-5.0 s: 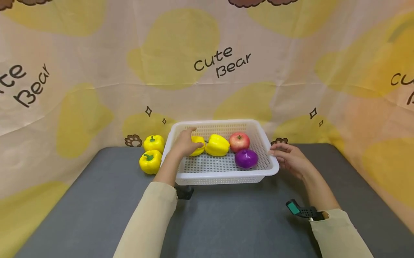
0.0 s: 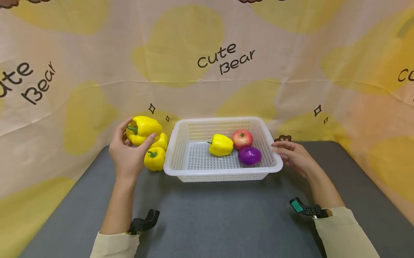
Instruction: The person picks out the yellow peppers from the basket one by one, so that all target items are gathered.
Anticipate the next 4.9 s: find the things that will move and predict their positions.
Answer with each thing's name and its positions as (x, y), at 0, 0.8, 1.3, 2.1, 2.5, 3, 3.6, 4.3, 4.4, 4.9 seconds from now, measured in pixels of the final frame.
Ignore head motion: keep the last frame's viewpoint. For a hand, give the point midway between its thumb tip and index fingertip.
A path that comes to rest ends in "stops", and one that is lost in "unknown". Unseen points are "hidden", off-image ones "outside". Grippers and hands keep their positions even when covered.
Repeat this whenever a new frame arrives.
yellow bell pepper: (144, 131) (126, 130) (122, 132) (120, 134) (123, 139) (128, 144) (131, 148) (136, 158) stops
left hand: (141, 126) (119, 128) (117, 128) (117, 131) (121, 135) (126, 140) (129, 144) (134, 153) (134, 153) (132, 150)

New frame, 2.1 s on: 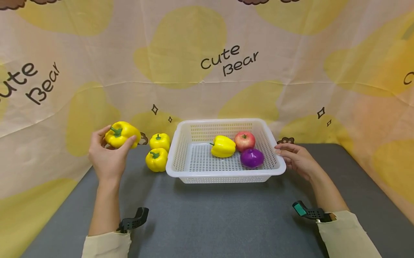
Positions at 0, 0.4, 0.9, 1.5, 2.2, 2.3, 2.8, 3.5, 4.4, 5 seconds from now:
yellow bell pepper: (123, 135) (126, 140) (131, 145) (134, 149) (139, 158) (139, 159) (139, 159) (139, 154) (141, 148) (140, 149)
left hand: (120, 131) (123, 136) (128, 141) (131, 145) (136, 153) (137, 154) (135, 151) (136, 146) (137, 140) (136, 131)

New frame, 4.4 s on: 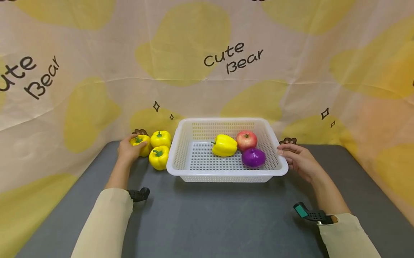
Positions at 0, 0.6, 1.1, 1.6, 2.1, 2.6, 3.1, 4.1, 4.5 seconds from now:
yellow bell pepper: (225, 145) (225, 145) (225, 145) (225, 145) (225, 145) (225, 145) (226, 146) (229, 150) (229, 155)
left hand: (138, 138) (136, 128) (160, 119) (187, 118) (209, 120) (217, 130) (222, 137) (228, 145) (229, 148)

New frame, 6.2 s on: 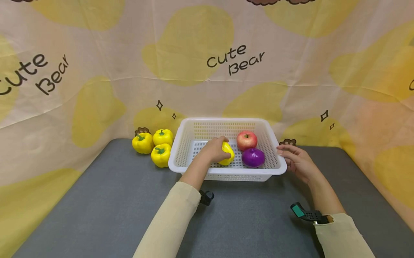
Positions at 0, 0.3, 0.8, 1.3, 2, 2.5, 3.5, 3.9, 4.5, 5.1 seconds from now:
yellow bell pepper: (224, 153) (224, 153) (224, 154) (223, 154) (226, 149) (227, 147) (219, 137) (207, 140) (178, 142) (157, 134)
left hand: (227, 148) (228, 150) (227, 151) (228, 152) (229, 145) (230, 142) (221, 132) (210, 137) (179, 141) (150, 127)

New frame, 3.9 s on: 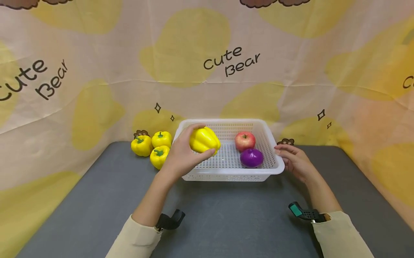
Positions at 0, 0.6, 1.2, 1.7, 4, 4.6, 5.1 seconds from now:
yellow bell pepper: (204, 140) (175, 143) (155, 136) (150, 139) (141, 145) (144, 147) (146, 152)
left hand: (207, 138) (177, 142) (148, 129) (143, 132) (138, 135) (142, 139) (143, 143)

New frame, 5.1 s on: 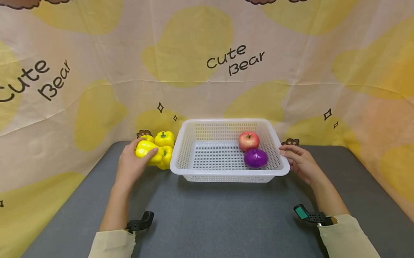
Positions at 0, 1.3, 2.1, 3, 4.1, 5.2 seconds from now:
yellow bell pepper: (148, 153) (145, 152) (143, 150) (140, 154) (141, 159) (141, 159)
left hand: (146, 143) (141, 144) (139, 142) (137, 147) (137, 152) (138, 152)

